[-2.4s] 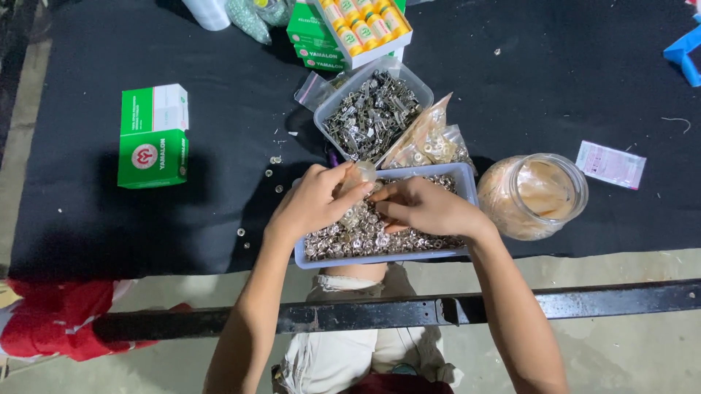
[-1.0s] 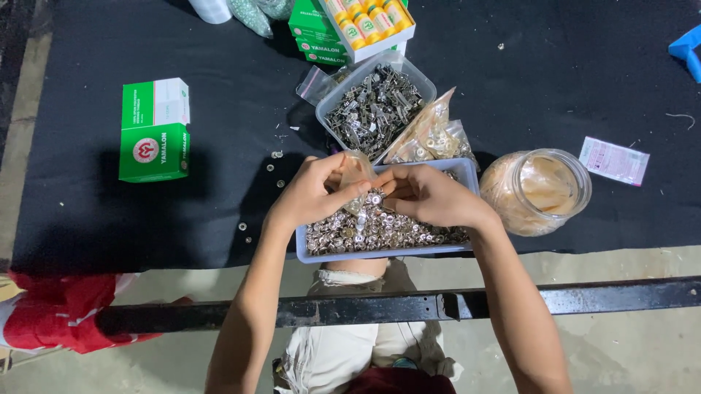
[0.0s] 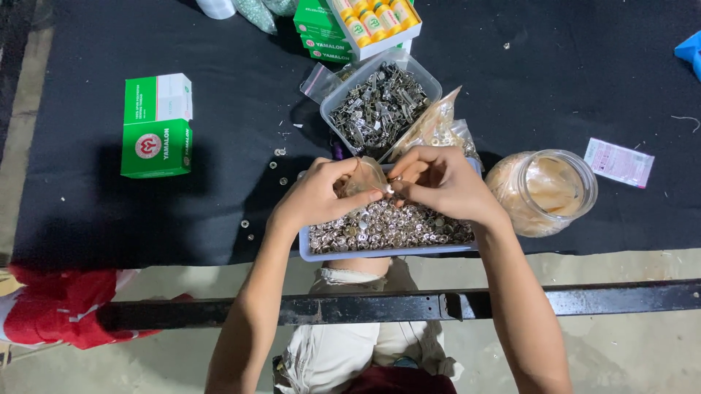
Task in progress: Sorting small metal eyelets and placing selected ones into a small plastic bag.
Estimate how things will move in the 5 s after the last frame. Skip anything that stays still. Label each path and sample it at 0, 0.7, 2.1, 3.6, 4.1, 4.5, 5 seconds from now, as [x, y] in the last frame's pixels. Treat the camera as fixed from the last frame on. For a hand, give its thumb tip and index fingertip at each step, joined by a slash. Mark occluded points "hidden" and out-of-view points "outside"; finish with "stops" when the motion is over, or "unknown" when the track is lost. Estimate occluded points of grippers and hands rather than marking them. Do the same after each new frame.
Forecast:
handful of metal eyelets: [391, 188] [403, 166] hidden hidden hidden hidden hidden
left hand: [378, 198]/[371, 187] [381, 201]/[362, 191] [369, 182]/[347, 196] [360, 175]/[349, 191] [356, 177]/[349, 191] [362, 179]/[351, 192] [361, 182]/[356, 191]
right hand: [395, 192]/[385, 178] [396, 178]/[394, 159] [369, 244]/[372, 217] [409, 201]/[376, 194] [406, 193]/[379, 188] [403, 198]/[378, 189] [398, 194]/[373, 190]

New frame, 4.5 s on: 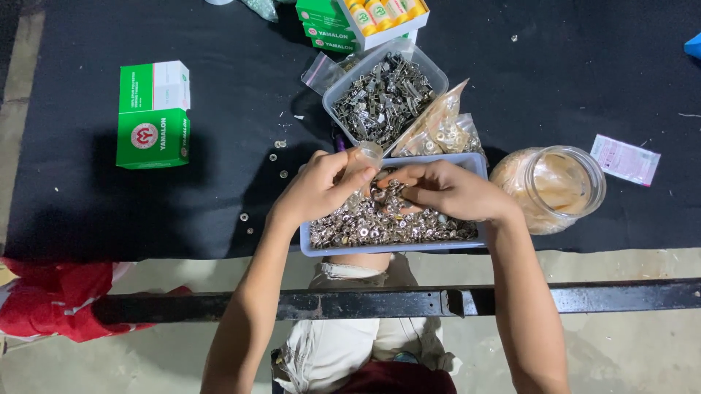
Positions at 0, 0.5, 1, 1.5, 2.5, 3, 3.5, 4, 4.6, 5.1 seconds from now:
small clear plastic bag: [363, 164] [366, 167] [366, 170] [367, 174] [369, 173] [370, 175] [368, 177] [371, 184] [372, 179] [364, 160]
handful of metal eyelets: [389, 195] [390, 194] [394, 192] [405, 183] hidden hidden hidden hidden hidden hidden
left hand: [366, 173]/[354, 186] [366, 177]/[360, 186] [376, 184]/[369, 173] [380, 195]/[365, 183] [383, 191]/[360, 186] [382, 193]/[358, 187] [382, 195]/[369, 181] [388, 202]/[381, 175] [385, 198]/[379, 171] [369, 171]/[367, 166]
right hand: [408, 193]/[382, 183] [403, 190]/[377, 184] [398, 193]/[378, 192] [398, 190]/[384, 185] [397, 227]/[391, 211] [391, 210]/[387, 206] [403, 179]/[401, 170] [391, 182]/[388, 172] [402, 171]/[396, 166] [391, 209]/[389, 188]

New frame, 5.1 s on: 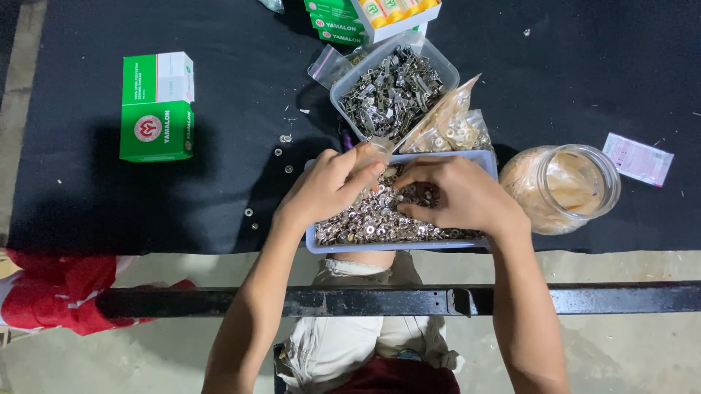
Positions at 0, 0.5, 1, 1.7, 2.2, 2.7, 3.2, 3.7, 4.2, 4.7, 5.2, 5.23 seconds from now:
small clear plastic bag: [373, 158] [378, 166] [378, 168] [376, 165] [382, 175] [375, 162] [382, 171] [382, 177] [379, 169] [374, 168] stops
left hand: [379, 169]/[376, 163] [385, 177]/[378, 172] [389, 183]/[376, 176] [387, 180]/[376, 169] [394, 196]/[385, 166] [383, 174]/[382, 157] [390, 175]/[389, 180] [397, 173]/[391, 185] [387, 172]/[386, 183] [386, 178]/[387, 173] [389, 200]/[388, 166] [387, 199]/[387, 168]
right hand: [400, 207]/[398, 186] [399, 217]/[395, 197] [414, 159]/[409, 156] [399, 212]/[398, 203] [404, 175]/[406, 168] [409, 196]/[411, 188] [404, 208]/[395, 209] [393, 232]/[391, 215] [401, 202]/[393, 193] [404, 199]/[382, 187] [401, 200]/[385, 193] [401, 198]/[386, 192]

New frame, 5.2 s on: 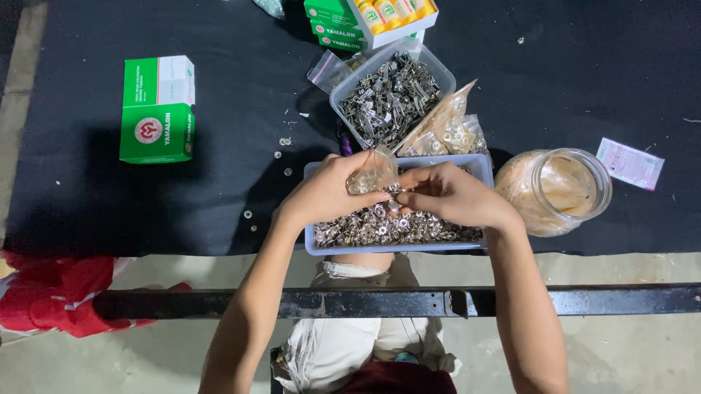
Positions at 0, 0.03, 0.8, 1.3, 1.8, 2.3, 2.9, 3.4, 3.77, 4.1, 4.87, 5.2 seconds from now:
handful of metal eyelets: [393, 195] [393, 195] [410, 184] hidden hidden hidden hidden hidden hidden hidden hidden hidden
handful of metal eyelets: hidden hidden hidden hidden hidden hidden hidden [393, 211] [391, 206] [397, 203] [398, 198] [404, 193]
left hand: [388, 201]/[388, 168] [386, 200]/[387, 170] [387, 200]/[390, 178] [384, 197]/[384, 179] [384, 194]/[381, 178] [385, 197]/[384, 181] [379, 188]/[372, 188] [381, 197]/[388, 178] [380, 202]/[385, 183] [379, 202]/[382, 188] [386, 199]/[389, 179] [387, 208]/[388, 183]
right hand: [400, 201]/[384, 194] [400, 199]/[386, 194] [398, 204]/[397, 189] [396, 206]/[393, 209] [411, 219]/[410, 205] [406, 212]/[404, 193] [383, 229]/[392, 211] [393, 206]/[384, 202] [395, 205]/[378, 196] [394, 196]/[380, 192] [400, 198]/[391, 187] [406, 198]/[398, 186]

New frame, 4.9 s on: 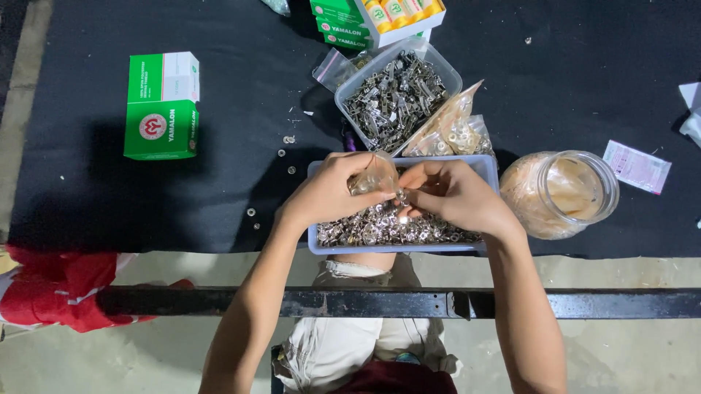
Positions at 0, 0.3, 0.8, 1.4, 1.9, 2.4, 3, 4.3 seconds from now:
handful of metal eyelets: [402, 198] [408, 193] [407, 179] [413, 169] hidden hidden hidden hidden
left hand: [390, 199]/[394, 179] [391, 208]/[393, 183] [392, 212]/[384, 188] [390, 201]/[390, 180] [377, 184]/[381, 178] [384, 190]/[386, 190] [386, 187]/[397, 180] [383, 201]/[381, 194]
right hand: [405, 198]/[395, 187] [410, 198]/[402, 186] [413, 189]/[413, 169] [414, 176]/[414, 155] [409, 232]/[412, 196] [381, 235]/[397, 194] [390, 208]/[392, 193] [403, 216]/[394, 194]

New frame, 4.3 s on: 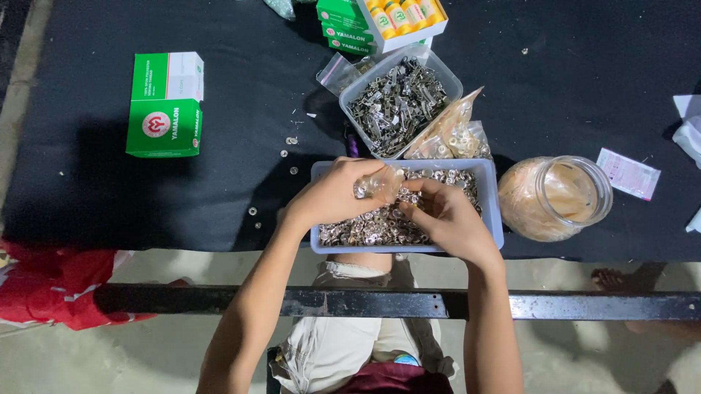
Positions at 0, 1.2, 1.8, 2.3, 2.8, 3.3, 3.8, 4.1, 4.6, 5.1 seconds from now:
small clear plastic bag: [378, 185] [377, 187] [377, 187] [376, 186] [382, 191] [376, 173] [372, 168] [376, 172] [379, 181] [378, 182]
left hand: [389, 199]/[386, 192] [379, 192]/[381, 192] [379, 194]/[390, 187] [377, 195]/[381, 187] [398, 216]/[400, 177] [390, 190]/[381, 166] [386, 176]/[382, 169] [391, 185]/[380, 177] [391, 194]/[385, 193] [394, 198]/[384, 195]
right hand: [406, 215]/[398, 194] [412, 203]/[397, 188] [406, 215]/[399, 191] [402, 209]/[398, 196] [409, 196]/[411, 191] [421, 195]/[400, 187] [425, 196]/[411, 186] [407, 201]/[410, 182] [397, 212]/[394, 189] [393, 214]/[394, 193]

